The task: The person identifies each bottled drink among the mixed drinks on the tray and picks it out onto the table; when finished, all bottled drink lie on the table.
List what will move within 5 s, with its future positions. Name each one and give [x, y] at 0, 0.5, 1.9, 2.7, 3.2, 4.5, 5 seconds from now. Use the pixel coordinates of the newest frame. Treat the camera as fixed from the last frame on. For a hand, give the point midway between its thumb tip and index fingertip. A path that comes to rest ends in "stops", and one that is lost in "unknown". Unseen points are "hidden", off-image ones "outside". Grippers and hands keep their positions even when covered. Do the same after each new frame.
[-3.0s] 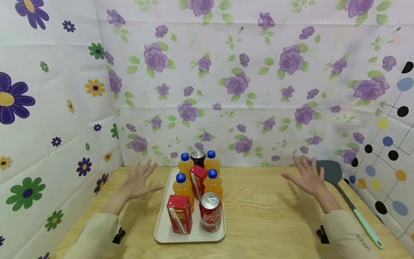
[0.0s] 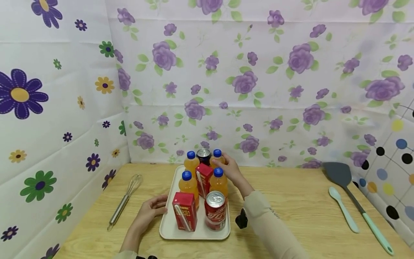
orange soda bottle with blue cap: [217, 163] [218, 164] [246, 157] [287, 159] [297, 160] [299, 164] [299, 164]
right hand: [213, 155] [213, 155] [243, 142] [287, 141] [297, 143] [302, 139] [294, 128]

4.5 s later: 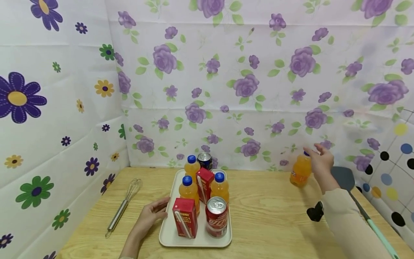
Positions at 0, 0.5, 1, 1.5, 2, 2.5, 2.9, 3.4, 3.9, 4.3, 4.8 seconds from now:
right hand: [304, 143] [296, 132] [253, 135] [227, 154] [217, 170] [213, 176] [213, 179] [213, 179] [212, 178] stops

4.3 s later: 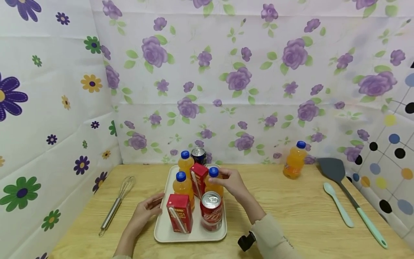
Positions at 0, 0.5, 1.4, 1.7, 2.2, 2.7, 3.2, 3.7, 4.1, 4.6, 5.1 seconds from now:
orange soda bottle with blue cap: [214, 186] [214, 184] [234, 169] [251, 164] [268, 163] [270, 162] stops
right hand: [208, 173] [209, 171] [232, 150] [249, 145] [265, 145] [268, 145] [269, 144] [269, 144] [271, 139] [271, 130] [237, 128]

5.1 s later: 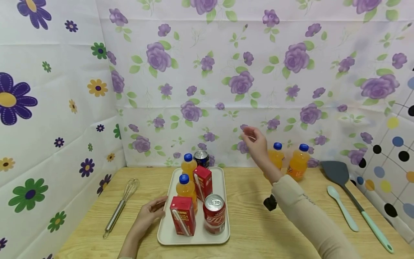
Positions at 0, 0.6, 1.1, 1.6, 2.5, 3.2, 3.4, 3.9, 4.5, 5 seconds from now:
orange soda bottle with blue cap: [188, 168] [188, 168] [188, 168] [188, 170] [188, 170] [186, 155] [185, 141] [215, 127] [250, 139] [275, 157]
right hand: [240, 131] [202, 138] [188, 153] [182, 156] [182, 159] [180, 137] [182, 121] [211, 104] [247, 115] [273, 132]

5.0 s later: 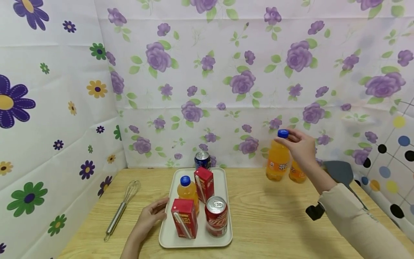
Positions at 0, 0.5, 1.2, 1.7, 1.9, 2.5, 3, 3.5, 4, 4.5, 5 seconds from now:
orange soda bottle with blue cap: [278, 158] [298, 169] [308, 177] stops
right hand: [276, 132] [295, 147] [306, 157] [309, 158] [309, 158] [312, 147] [283, 146] [232, 157] [203, 166] [185, 174] [181, 179]

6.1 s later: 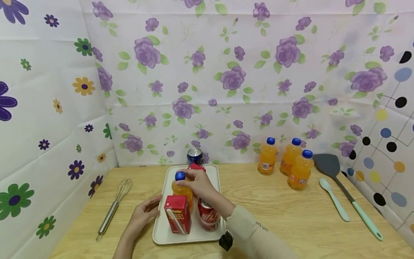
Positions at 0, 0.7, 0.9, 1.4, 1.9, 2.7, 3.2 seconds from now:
orange soda bottle with blue cap: [182, 191] [181, 188] [181, 184] [182, 165] [220, 152] [278, 166] [278, 172]
right hand: [176, 176] [177, 170] [177, 165] [184, 141] [222, 124] [276, 142] [277, 149]

